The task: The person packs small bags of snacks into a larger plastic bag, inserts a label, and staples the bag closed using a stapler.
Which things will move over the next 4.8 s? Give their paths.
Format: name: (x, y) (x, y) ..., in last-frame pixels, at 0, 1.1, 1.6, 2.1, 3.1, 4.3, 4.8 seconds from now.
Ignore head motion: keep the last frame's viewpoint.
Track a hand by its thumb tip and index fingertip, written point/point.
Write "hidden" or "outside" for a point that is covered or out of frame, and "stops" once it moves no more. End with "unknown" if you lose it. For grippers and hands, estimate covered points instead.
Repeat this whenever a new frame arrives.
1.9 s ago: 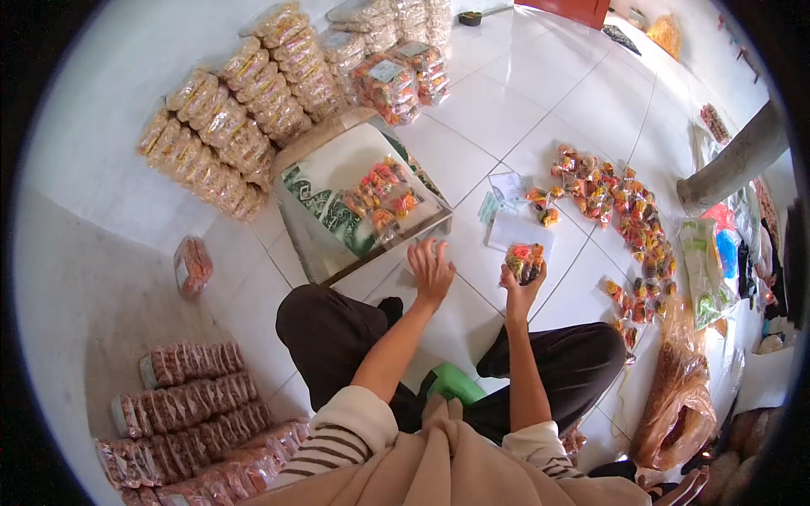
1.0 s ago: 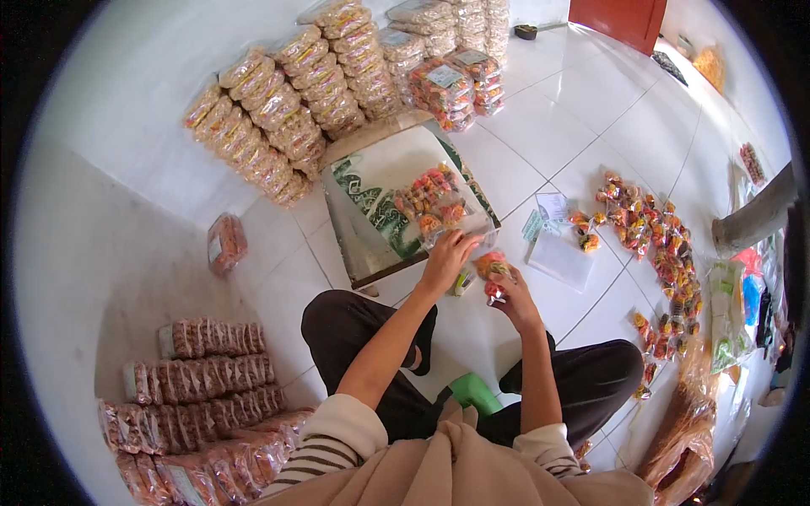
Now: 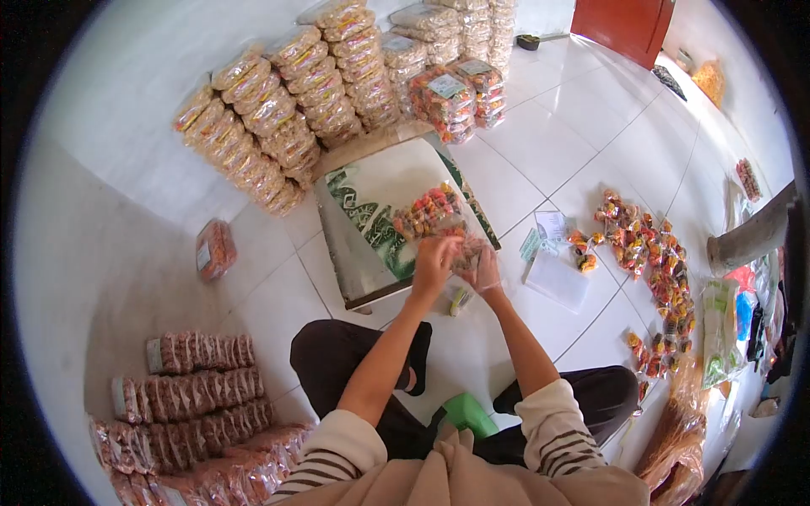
bunch of small colorful snack packets: (467, 254) (461, 246) (445, 232) (433, 221) (432, 221) (445, 220) (450, 217)
left hand: (456, 253)/(463, 241) (461, 238)/(459, 229) (428, 207)/(427, 204) (428, 191)/(423, 174) (436, 209)/(426, 174) stops
right hand: (452, 269)/(476, 237) (445, 264)/(473, 234) (447, 264)/(456, 214) (429, 240)/(434, 198) (436, 229)/(445, 202) (457, 239)/(473, 205) (453, 232)/(475, 205)

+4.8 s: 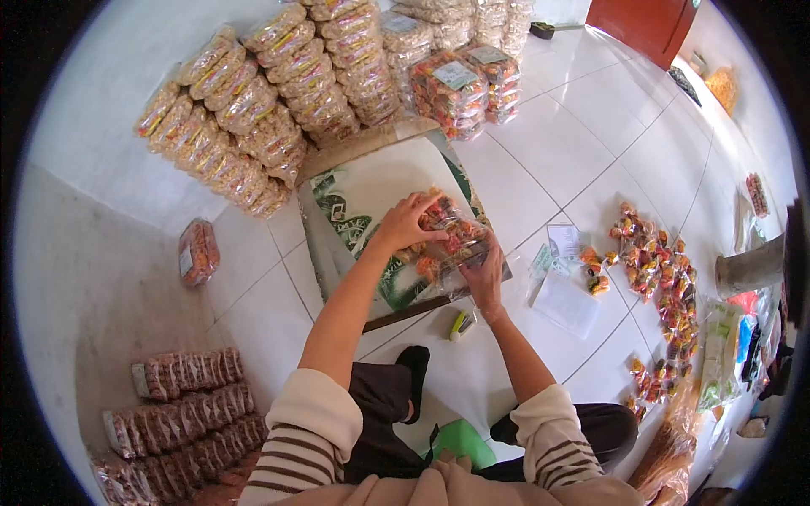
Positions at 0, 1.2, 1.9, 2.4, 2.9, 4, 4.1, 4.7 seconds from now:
large clear plastic bag of snack packets: (445, 238) (432, 234) (428, 224) (432, 221) (422, 219) (413, 218) (412, 215) (420, 225)
left hand: (445, 239)/(438, 191) (426, 270)/(410, 264) (424, 270)/(419, 265) (398, 223)/(389, 211) (415, 259)/(411, 265) (403, 261)/(399, 253) (403, 261)/(398, 251) (603, 318)/(604, 309)
right hand: (460, 262)/(488, 231) (453, 271)/(441, 254) (445, 259)/(427, 250) (428, 255)/(422, 243) (423, 254)/(419, 234) (423, 263)/(409, 247) (432, 268)/(417, 252) (629, 334)/(630, 323)

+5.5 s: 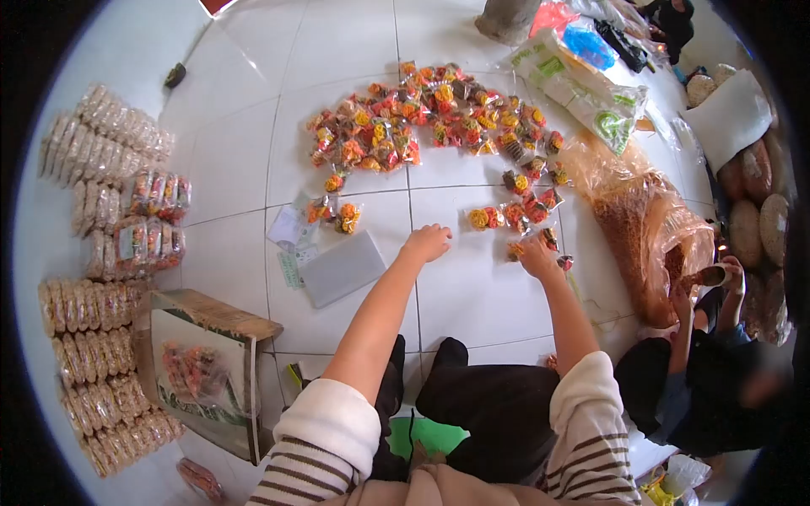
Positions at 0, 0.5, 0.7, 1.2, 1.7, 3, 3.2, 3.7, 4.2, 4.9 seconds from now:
bunch of small colorful snack packets: (487, 219) (468, 211) (465, 210) (460, 221) (458, 209) (421, 241) (343, 310) (235, 460) (214, 440) (170, 487)
left hand: (450, 246)/(448, 236) (460, 217)/(454, 203) (472, 205)/(468, 192) (443, 187)/(464, 211) (448, 167)/(480, 198) (419, 190)/(443, 204) (322, 227)/(372, 219) (249, 476)/(211, 378) (222, 439)/(184, 366) (148, 475)/(145, 445)
right hand: (519, 253)/(520, 244) (468, 225)/(466, 201) (455, 220)/(465, 196) (506, 229)/(513, 211) (486, 212)/(476, 197) (463, 223)/(430, 226) (390, 310)/(311, 304) (282, 473)/(186, 395) (242, 460)/(198, 406) (194, 479)/(142, 463)

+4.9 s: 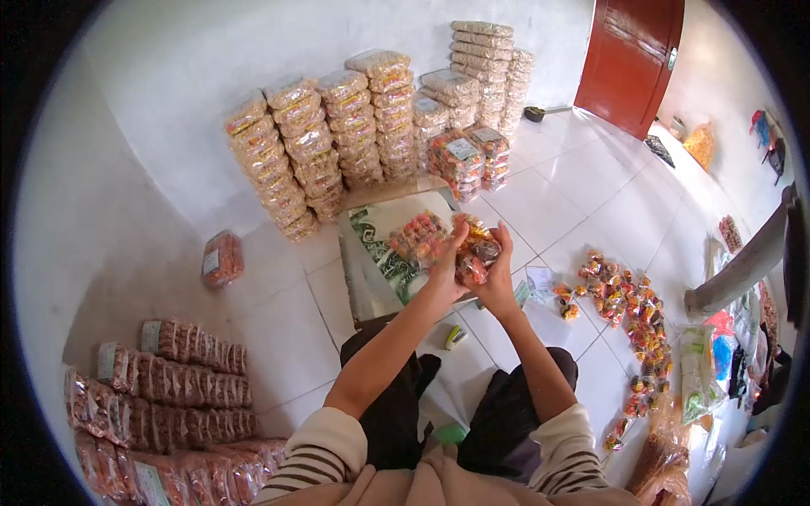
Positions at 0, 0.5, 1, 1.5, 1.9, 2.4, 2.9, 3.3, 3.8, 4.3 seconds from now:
large clear plastic bag of snack packets: (421, 240) (421, 240) (421, 240) (421, 240) (421, 240) (429, 250) (428, 252) (427, 252) (427, 254) (429, 260)
bunch of small colorful snack packets: (476, 252) (482, 256) (481, 258) (476, 266) (480, 272) (520, 318) (475, 296) (465, 291) (432, 279) (428, 280)
left hand: (460, 223)/(480, 223) (478, 236)/(482, 230) (462, 228)/(469, 232) (454, 234)/(464, 243) (456, 242)/(475, 247) (464, 304)/(447, 300) (454, 294)/(449, 294) (428, 297)/(421, 294) (411, 256)/(405, 256) (416, 267)/(408, 262)
right hand: (460, 275)/(498, 224) (478, 276)/(496, 233) (479, 277)/(493, 244) (459, 291)/(487, 250) (467, 292)/(490, 264) (515, 323)/(531, 316) (472, 303)/(480, 290) (461, 296)/(472, 285) (435, 283)/(440, 271) (414, 301)/(435, 267)

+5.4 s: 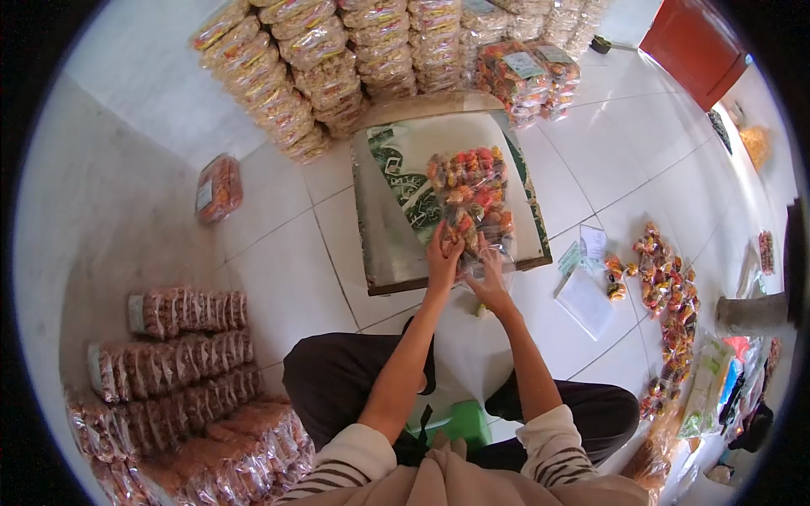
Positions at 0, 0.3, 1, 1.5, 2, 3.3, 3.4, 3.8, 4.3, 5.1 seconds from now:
large clear plastic bag of snack packets: (472, 200) (473, 197) (468, 192) (467, 193) (466, 192) (464, 200) (464, 201) (457, 204) (455, 199) (462, 204)
bunch of small colorful snack packets: (476, 231) (477, 230) (472, 221) (471, 221) (471, 221) (460, 213) (460, 210) (455, 214) (453, 206) hidden
left hand: (463, 239)/(448, 219) (473, 234)/(444, 226) (465, 232)/(441, 223) (465, 229)/(441, 224) (465, 232)/(445, 219) (434, 248)/(435, 244) (439, 256)/(440, 254) (423, 235)/(408, 231) (438, 219)/(420, 213) (449, 200)/(423, 184)
right hand: (464, 273)/(481, 234) (479, 247)/(480, 232) (474, 221)/(479, 222) (476, 227)/(490, 222) (477, 224)/(485, 224) (445, 254)/(465, 237) (445, 241)/(464, 229) (453, 256)/(466, 239) (452, 244)/(472, 214) (500, 294)/(523, 281)

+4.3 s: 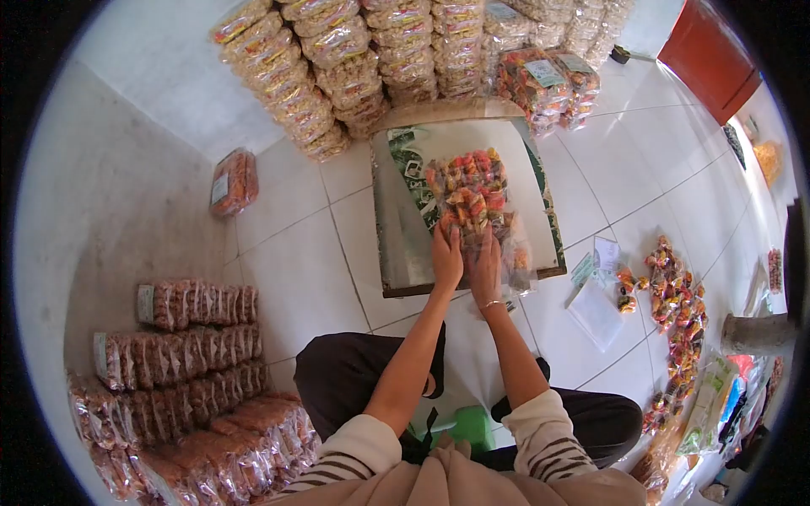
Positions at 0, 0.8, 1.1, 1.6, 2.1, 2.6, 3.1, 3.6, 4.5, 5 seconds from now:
left hand: (457, 225)/(438, 218) (469, 206)/(443, 189) (504, 211)/(514, 192) (528, 224)/(528, 215) (530, 221)/(523, 216) (540, 229)/(534, 222) (549, 256)/(541, 250) (518, 206)/(523, 196) (544, 234)/(538, 232) (508, 203)/(515, 183)
right hand: (469, 251)/(491, 222) (514, 302)/(538, 290) (519, 280)/(539, 284) (529, 279)/(539, 282) (533, 277)/(542, 284) (527, 269)/(535, 274) (528, 254)/(534, 256) (528, 243)/(532, 236) (513, 235)/(525, 220) (512, 246)/(520, 227)

